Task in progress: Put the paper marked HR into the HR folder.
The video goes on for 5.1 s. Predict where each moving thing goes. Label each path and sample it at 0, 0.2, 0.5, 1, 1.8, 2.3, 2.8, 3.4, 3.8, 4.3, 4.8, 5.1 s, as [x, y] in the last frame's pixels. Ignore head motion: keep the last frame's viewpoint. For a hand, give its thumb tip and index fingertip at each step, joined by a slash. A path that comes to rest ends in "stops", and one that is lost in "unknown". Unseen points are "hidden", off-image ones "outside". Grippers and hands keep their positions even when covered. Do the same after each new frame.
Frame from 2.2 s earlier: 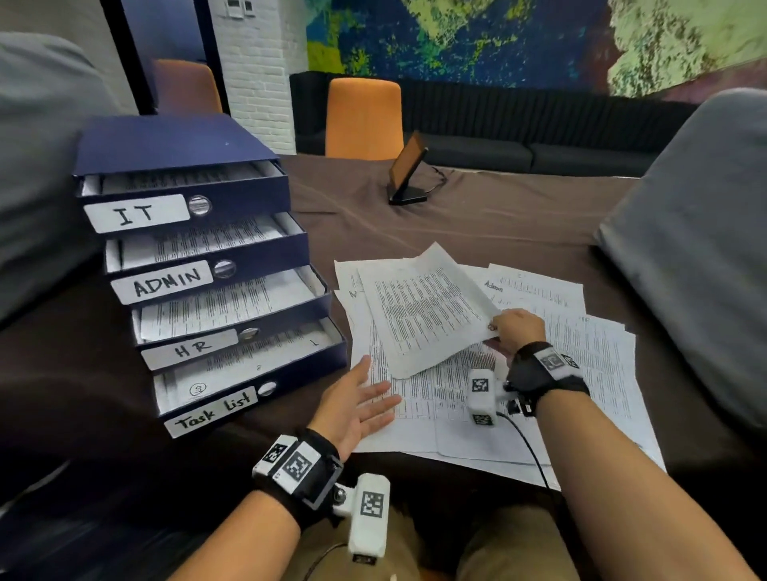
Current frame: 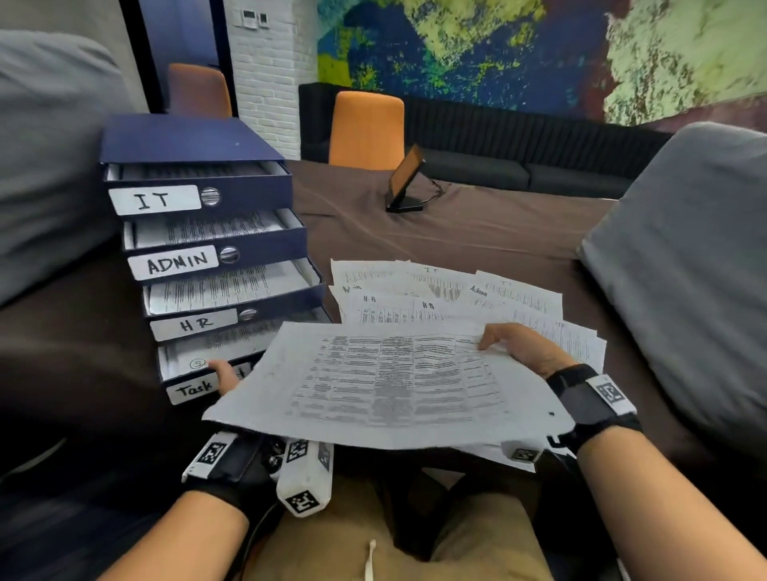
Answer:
printed task list sheet: [389, 383] [369, 375] [314, 340] [247, 348] [216, 341] [246, 343] stops
papers marked HR: [401, 314] [401, 314] [401, 314] [401, 314] [401, 314] [401, 314] [401, 314] [382, 371] [381, 372] [393, 388] [393, 373] [388, 376]
right hand: [483, 347]/[471, 350] [453, 344]/[455, 338] [409, 335]/[407, 337] [335, 333]/[337, 336] [295, 341]/[290, 343] [348, 338]/[347, 339] [487, 365]/[498, 379] [464, 348]/[483, 354] unknown

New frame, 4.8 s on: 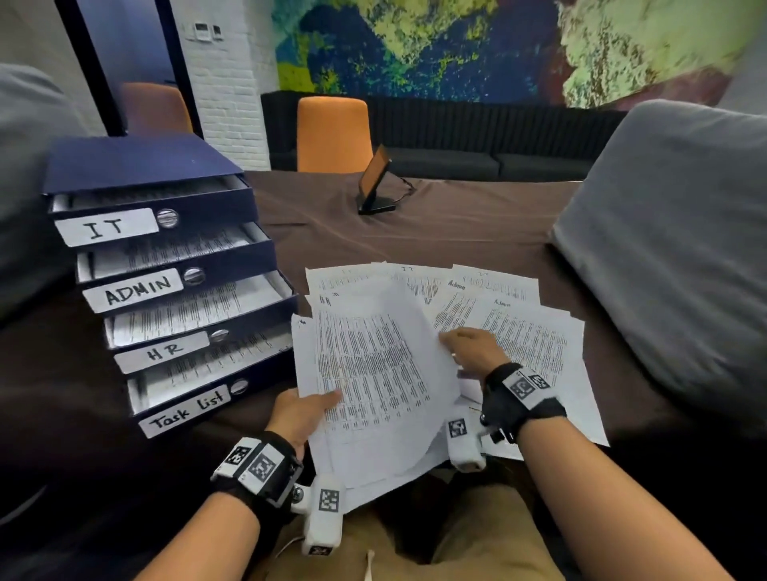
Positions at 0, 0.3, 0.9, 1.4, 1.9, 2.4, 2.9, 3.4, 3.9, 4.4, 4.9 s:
papers marked HR: [374, 377] [360, 377] [350, 377] [382, 387] [421, 390] [435, 340] [485, 301] [430, 275] [351, 329] [310, 320] [201, 302]
left hand: [341, 395]/[339, 392] [342, 399]/[339, 390] [319, 402]/[327, 388] [322, 398]/[332, 392] [326, 353]/[342, 371] [352, 353]/[359, 346] [413, 275]/[397, 260] [365, 247]/[355, 245] [227, 303]/[276, 288] [153, 317]/[246, 284] [147, 316]/[206, 292]
right hand: [440, 338]/[436, 343] [440, 351]/[453, 347] [506, 350]/[501, 359] [599, 377]/[593, 385] [459, 392]/[461, 414] [458, 353]/[457, 337] [480, 280]/[478, 261] [481, 344]/[477, 342] [436, 359]/[424, 352] [450, 313]/[420, 300] [294, 290]/[291, 312]

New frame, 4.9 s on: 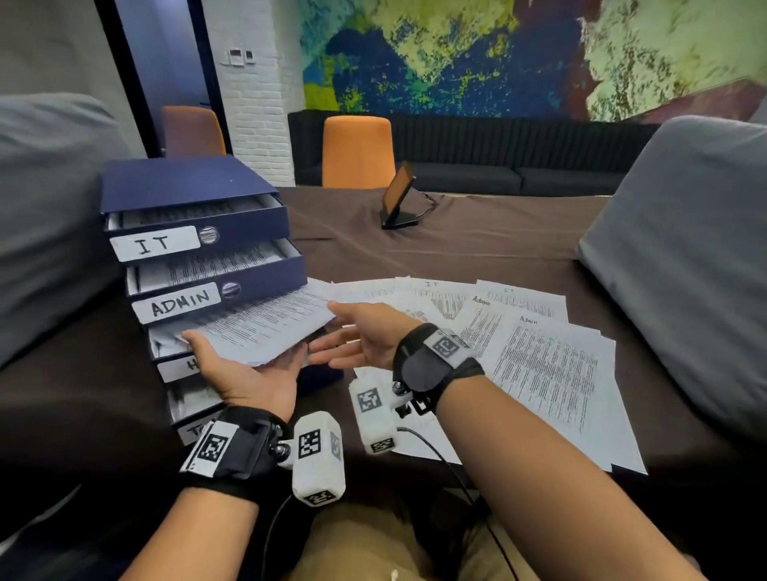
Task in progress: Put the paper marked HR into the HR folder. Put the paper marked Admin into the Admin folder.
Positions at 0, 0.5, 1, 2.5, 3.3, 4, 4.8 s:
papers marked HR: [261, 323] [253, 316] [247, 318] [232, 323] stops
papers marked Admin: [545, 377] [545, 377] [545, 377] [545, 377] [545, 377] [545, 377] [423, 399]
left hand: [191, 329]/[243, 306] [235, 330]/[241, 338] [258, 338]/[256, 330] [265, 339]/[268, 333] [271, 333]/[264, 328] [322, 342]/[321, 338] [394, 422]/[394, 412]
right hand: [327, 306]/[323, 327] [348, 325]/[347, 343] [367, 334]/[368, 344] [309, 345]/[308, 329] [322, 324]/[328, 314] [475, 391]/[480, 396] [394, 473]/[380, 464]

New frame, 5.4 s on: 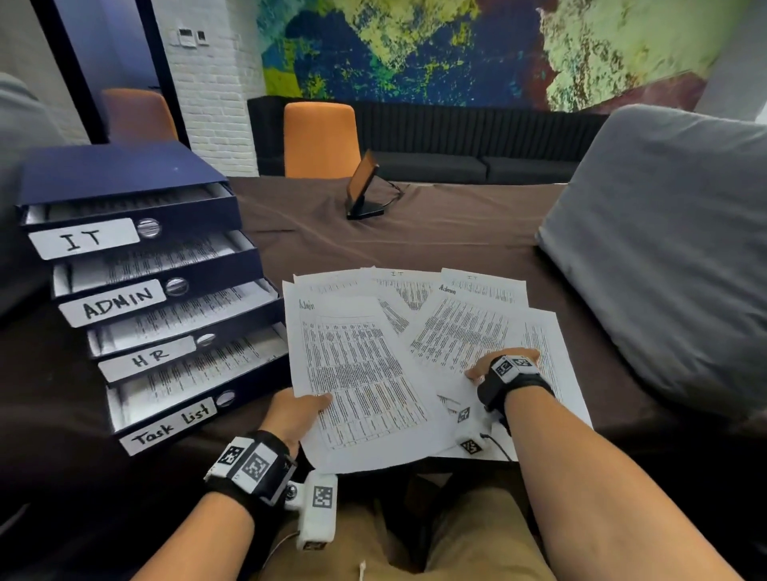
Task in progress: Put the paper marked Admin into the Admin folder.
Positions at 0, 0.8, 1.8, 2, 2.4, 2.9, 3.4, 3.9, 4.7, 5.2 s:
papers marked Admin: [362, 377] [363, 383] [364, 387] [368, 387] [371, 395] [371, 389] [414, 320] [428, 314] [369, 285] [292, 278]
left hand: [328, 403]/[328, 393] [316, 397]/[320, 398] [309, 410]/[321, 398] [310, 407]/[323, 396] [314, 405]/[324, 398] [334, 397]/[334, 397] [353, 330]/[364, 323] [385, 281]/[385, 270] [331, 262]/[327, 260] [137, 250]/[195, 253]
right hand: [471, 372]/[498, 356] [506, 379]/[507, 387] [443, 359]/[455, 353] [461, 352]/[465, 353] [546, 364]/[543, 361] [447, 412]/[452, 428] [456, 339]/[449, 316] [466, 301]/[463, 280] [442, 362]/[441, 356] [377, 298]/[366, 299]

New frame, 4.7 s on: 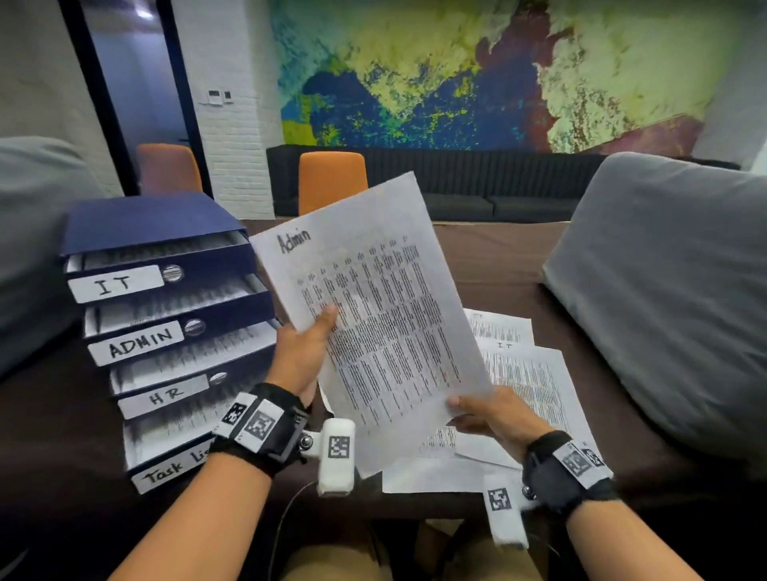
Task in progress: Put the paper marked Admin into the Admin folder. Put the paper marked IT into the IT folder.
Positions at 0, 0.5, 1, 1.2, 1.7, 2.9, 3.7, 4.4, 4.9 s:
papers marked Admin: [374, 326] [303, 321] [246, 305] [244, 298] [265, 307] [198, 299] [174, 304] stops
papers marked IT: [521, 377] [521, 377] [521, 377] [521, 377] [521, 377] [521, 377] [521, 377] [379, 416] [380, 429]
left hand: [338, 305]/[334, 302] [163, 296]/[213, 298] [139, 299]/[197, 295] [144, 296]/[192, 292] [112, 299]/[201, 291] [190, 307]/[195, 306] [386, 426]/[385, 420] [344, 449]/[348, 437] [335, 446]/[339, 437]
right hand: [445, 402]/[445, 396] [381, 339]/[371, 340] [344, 305]/[338, 296] [325, 307]/[315, 294] [363, 306]/[344, 298] [278, 348]/[279, 358] [454, 449]/[487, 418] [394, 437]/[398, 428] [482, 444]/[529, 429]

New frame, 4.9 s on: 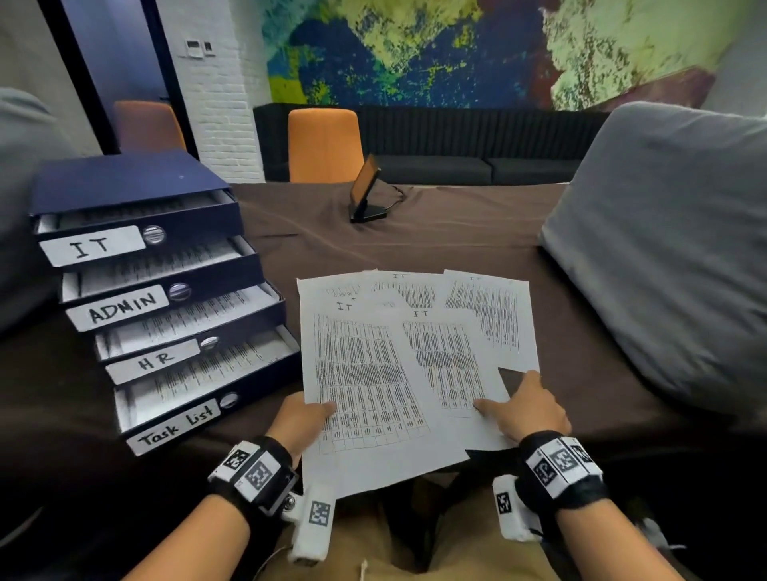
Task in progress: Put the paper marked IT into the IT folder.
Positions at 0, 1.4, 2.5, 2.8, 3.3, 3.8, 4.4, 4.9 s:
papers marked IT: [372, 386] [354, 392] [378, 378] [361, 390] [356, 381] [361, 384] [351, 381] [354, 374]
left hand: [331, 407]/[335, 399] [322, 408]/[333, 399] [317, 357]/[333, 370] [331, 403]/[334, 399] [332, 400]/[334, 393] [323, 394]/[334, 398] [330, 402]/[334, 398] [328, 404]/[336, 394]
right hand: [476, 403]/[523, 388] [441, 356]/[460, 359] [452, 377]/[457, 403] [480, 344]/[488, 351] [497, 363]/[504, 354] [502, 374]/[497, 371] [439, 367]/[445, 377] [434, 340]/[440, 347]

